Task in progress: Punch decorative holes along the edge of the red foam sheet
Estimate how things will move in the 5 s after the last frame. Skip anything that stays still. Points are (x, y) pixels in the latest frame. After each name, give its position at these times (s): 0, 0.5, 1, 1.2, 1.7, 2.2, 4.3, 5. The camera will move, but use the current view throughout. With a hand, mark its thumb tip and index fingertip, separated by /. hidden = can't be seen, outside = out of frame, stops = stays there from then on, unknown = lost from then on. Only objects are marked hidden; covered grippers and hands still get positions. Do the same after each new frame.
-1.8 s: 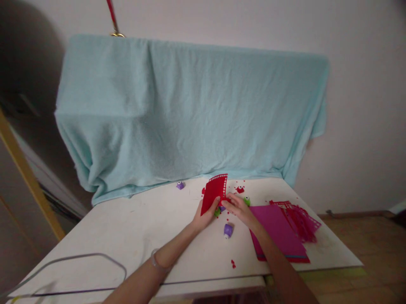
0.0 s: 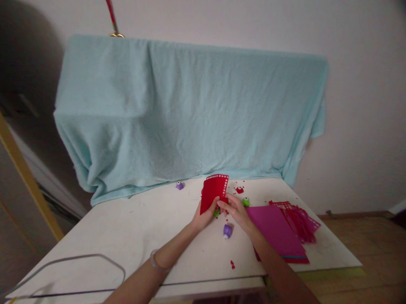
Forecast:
right hand: (219, 202)/(222, 204) (220, 202)/(221, 205) (220, 202)/(220, 204) (221, 201)/(221, 203) (222, 199)/(223, 202) (226, 195)/(226, 198) (232, 192)/(227, 194) (230, 193)/(223, 197)

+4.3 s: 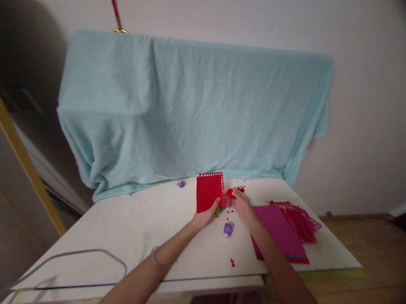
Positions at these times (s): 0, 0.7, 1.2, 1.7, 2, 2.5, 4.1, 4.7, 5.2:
small red craft punch: (230, 194) (229, 198) (228, 200) (227, 203) (229, 204) (228, 206) (223, 195) stops
right hand: (233, 191)/(228, 193) (231, 191)/(225, 195) (229, 193)/(223, 194) (228, 196)/(222, 194) (229, 197)/(223, 197) (227, 199)/(221, 201) (224, 198)/(223, 191) (222, 202)/(222, 194) (223, 201)/(222, 193)

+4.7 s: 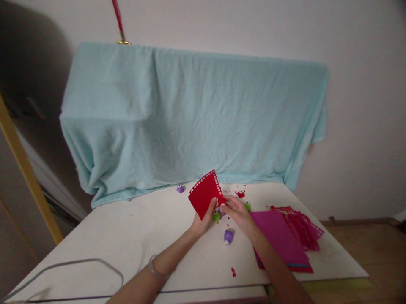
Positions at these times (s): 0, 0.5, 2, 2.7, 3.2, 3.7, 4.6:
red foam sheet with punched edges: (205, 193) (206, 194) (215, 192) (218, 193) (214, 189) (208, 186) (205, 186)
left hand: (214, 200)/(215, 196) (215, 201)/(216, 197) (218, 202)/(221, 206) (220, 203)/(223, 211) (216, 199)/(219, 207) (210, 198)/(212, 210) (209, 197)/(213, 208)
right hand: (222, 207)/(222, 199) (223, 207)/(222, 199) (223, 205)/(222, 200) (223, 205)/(223, 204) (223, 204)/(221, 202) (220, 208)/(219, 203) (231, 197)/(229, 200)

